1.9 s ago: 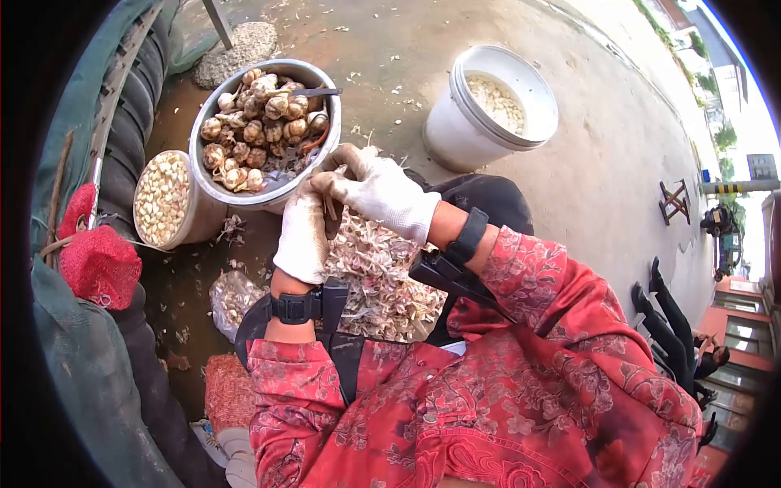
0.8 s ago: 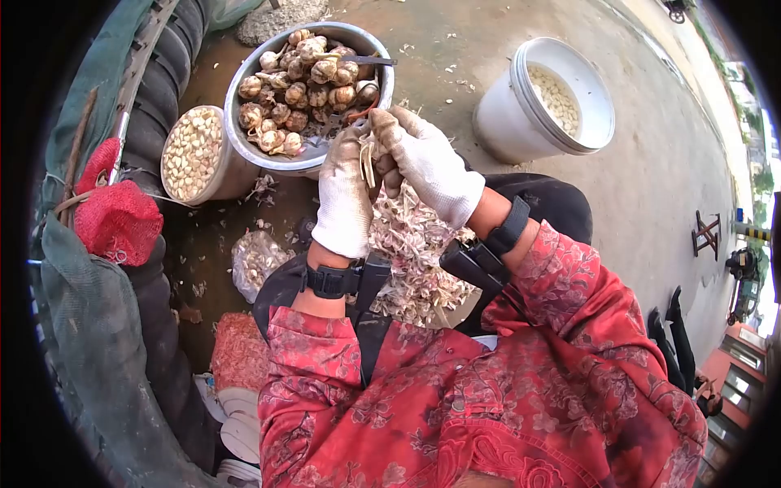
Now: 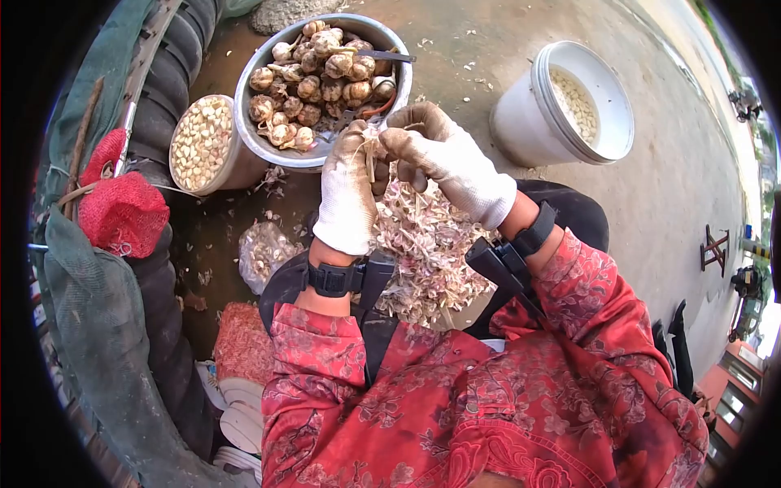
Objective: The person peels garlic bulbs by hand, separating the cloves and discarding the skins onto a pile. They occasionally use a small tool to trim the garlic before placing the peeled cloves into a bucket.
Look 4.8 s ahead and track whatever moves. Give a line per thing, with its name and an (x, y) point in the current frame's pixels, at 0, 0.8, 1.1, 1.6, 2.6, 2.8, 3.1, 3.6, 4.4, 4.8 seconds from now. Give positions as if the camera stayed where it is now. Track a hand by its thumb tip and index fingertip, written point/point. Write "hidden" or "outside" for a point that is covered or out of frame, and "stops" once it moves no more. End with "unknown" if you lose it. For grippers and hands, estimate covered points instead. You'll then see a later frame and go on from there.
garlic bulb remnant with dry stalk: (371, 146) (381, 146) (380, 143) (396, 169) hidden hidden hidden hidden hidden hidden
handful of peeled garlic cloves: hidden (430, 151) (459, 128) (560, 92) hidden hidden hidden hidden hidden hidden
whole garlic bulb with yellowish stem: (304, 139) (304, 139) (304, 139) (304, 139) (304, 139) (304, 139) (303, 140) (306, 139) (358, 186) (368, 256)
orange-handled scissors: (372, 112) (372, 112) (372, 112) (372, 112) (336, 132) (316, 121) (303, 122) (300, 125) (377, 176) (428, 247)
left hand: (352, 132)/(384, 140) (363, 132)/(384, 131) (358, 131)/(385, 134) (390, 143)/(404, 142) (393, 188)/(386, 190) (387, 193)/(379, 193) (379, 198)/(371, 199) (374, 196)/(369, 196) (366, 198)/(364, 168) (379, 292)/(365, 251)
right hand: (390, 133)/(391, 132) (424, 115)/(403, 137) (466, 95)/(448, 110) (564, 73)/(565, 77) (344, 122)/(343, 119) (326, 122)/(323, 115) (302, 137)/(304, 120) (299, 145)/(304, 128) (362, 168)/(356, 178) (429, 261)/(407, 249)

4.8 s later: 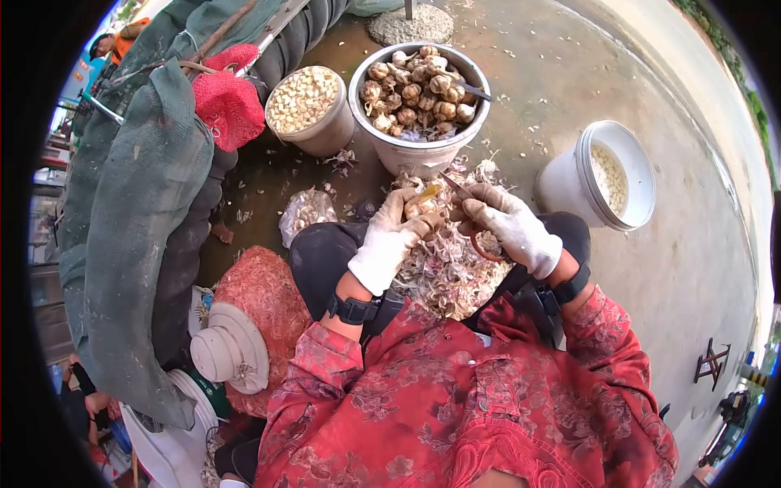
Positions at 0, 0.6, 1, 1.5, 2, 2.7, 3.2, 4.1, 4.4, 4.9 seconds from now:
whole garlic bulb with yellowish stem: (422, 206) (439, 253) (446, 259) (461, 262) (466, 268) (439, 252) (445, 265) (472, 287) (471, 283) (448, 258)
orange-handled scissors: (470, 205) (476, 267) hidden hidden hidden (470, 283) (477, 280) hidden hidden (479, 285)
left hand: (425, 224)/(425, 194) (464, 276)/(444, 237) (466, 277)/(452, 238) (474, 291)/(469, 247) (471, 251)/(479, 262) (435, 230)/(460, 240) (441, 239)/(453, 238) (473, 271)/(484, 280) (472, 264)/(490, 272) (436, 238)/(453, 245)
right hand: (471, 204)/(456, 198) (482, 275)/(474, 260) (484, 278)/(476, 267) (480, 271)/(468, 267) (480, 273)/(467, 275) (478, 290)/(473, 269) (487, 273)/(478, 261) (496, 290)/(479, 294) (492, 294)/(475, 296) (491, 282)/(489, 268)

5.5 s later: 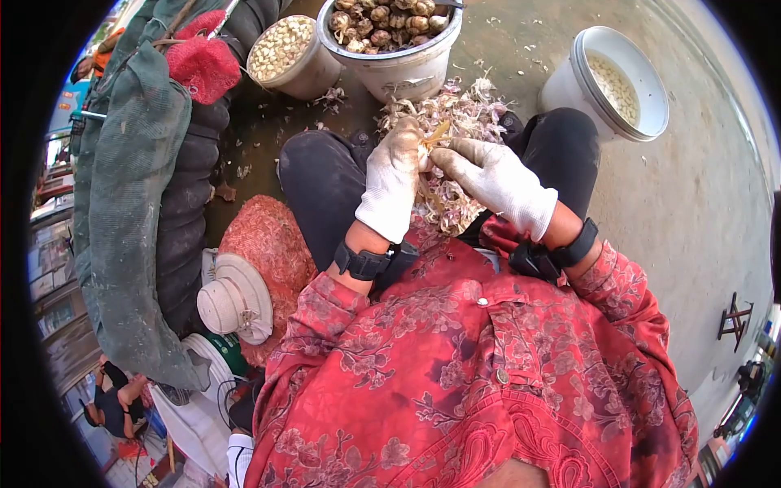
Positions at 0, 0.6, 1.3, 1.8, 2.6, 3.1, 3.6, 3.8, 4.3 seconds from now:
whole garlic bulb with yellowish stem: (423, 154) (431, 155) (427, 156) (433, 162) (425, 158) (432, 167) (444, 166) (442, 160) (436, 166)
left hand: (408, 127)/(425, 139) (411, 120)/(432, 136) (410, 123)/(430, 134) (423, 127)/(447, 138) (407, 122)/(426, 127) (420, 134)/(443, 144) (436, 140)/(455, 147) (426, 132)/(451, 146) (427, 136)/(447, 154)
right hand: (439, 157)/(433, 159) (430, 176)/(428, 176) (448, 154)/(437, 167) (442, 160)/(430, 177) (454, 162)/(446, 170) (443, 171)/(434, 175) (450, 160)/(441, 178) (438, 210)/(444, 197) (457, 160)/(454, 178)

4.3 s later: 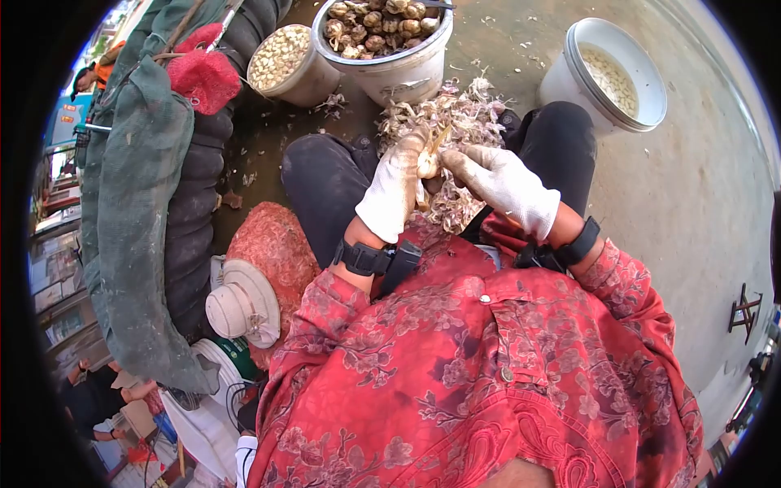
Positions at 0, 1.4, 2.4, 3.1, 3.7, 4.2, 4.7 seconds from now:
whole garlic bulb with yellowish stem: (427, 163) (414, 161) (438, 166) (435, 166) (426, 172) (434, 179) (428, 172)
orange-handled scissors: hidden (443, 174) hidden (449, 196) hidden hidden (445, 203)
left hand: (416, 135)/(437, 152) (397, 129)/(428, 141) (423, 139)/(445, 145) (418, 135)/(447, 149) (419, 141)/(432, 140) (428, 144)/(443, 149) (418, 139)/(437, 146)
right hand: (447, 157)/(447, 175) (444, 170)/(441, 170) (447, 162)/(435, 179) (433, 210)/(441, 200) (449, 168)/(442, 169) (439, 194)/(441, 187) (432, 215)/(440, 204)

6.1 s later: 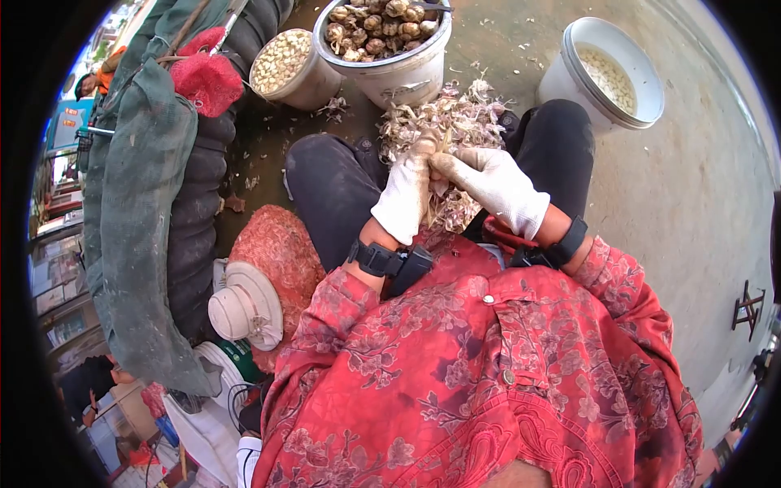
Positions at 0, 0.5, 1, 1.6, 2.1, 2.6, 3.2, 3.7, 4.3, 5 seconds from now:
whole garlic bulb with yellowish stem: (433, 168) (417, 167) (422, 174) (424, 173) (424, 170) (427, 172) (410, 157) (416, 165) (405, 151) (367, 92)
orange-handled scissors: (491, 227) (488, 232) (490, 233) (447, 203) (443, 172) (489, 226) (439, 191) (443, 167) (439, 166) (400, 64)
left hand: (424, 138)/(446, 152) (399, 131)/(422, 135) (408, 143)/(432, 153) (410, 142)/(430, 157) (408, 138)/(429, 151) (423, 145)/(434, 157) (388, 124)/(417, 136) (398, 130)/(423, 147) (384, 119)/(426, 135) (351, 72)/(376, 71)
right hand: (438, 161)/(436, 175) (433, 185)/(424, 171) (433, 174)/(424, 175) (436, 214)/(442, 204) (426, 183)/(428, 169) (429, 175)/(434, 183) (428, 209)/(439, 205) (425, 173)/(419, 160) (428, 180)/(426, 161) (433, 80)/(439, 82)

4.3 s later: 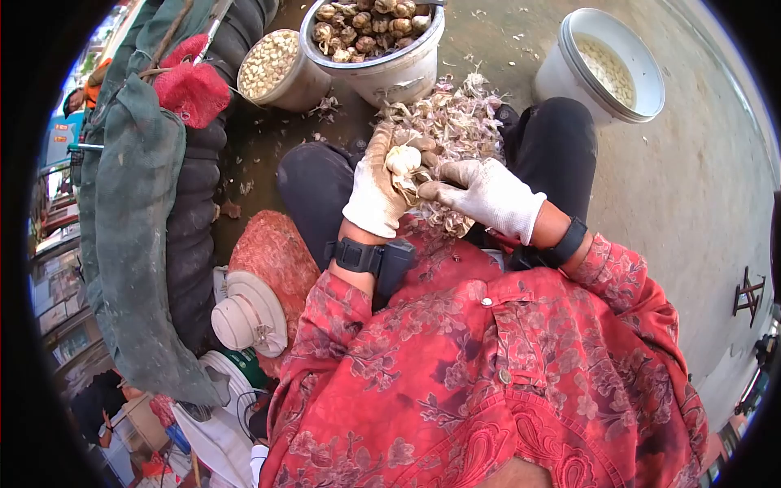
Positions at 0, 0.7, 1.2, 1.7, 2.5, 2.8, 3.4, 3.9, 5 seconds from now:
whole garlic bulb with yellowish stem: (403, 161) (359, 97) (339, 49) (345, 40) (344, 39) (345, 34) stops
orange-handled scissors: (439, 179) (394, 67) (376, 28) (391, 6) stops
left hand: (379, 128)/(424, 143) (341, 76)/(368, 74) (321, 35)/(337, 30) (325, 28)/(340, 24) (328, 32)/(339, 28) (331, 26)/(343, 24) (333, 25)/(346, 23) (332, 25)/(342, 24) (332, 19)/(341, 19)
right hand: (428, 193)/(425, 170) (428, 82)/(435, 84) (389, 35)/(391, 34) (361, 15)/(369, 17) (350, 31)/(359, 32) (345, 19)/(354, 34) (354, 12)/(356, 29) (355, 25)/(362, 29) (341, 19)/(360, 33)

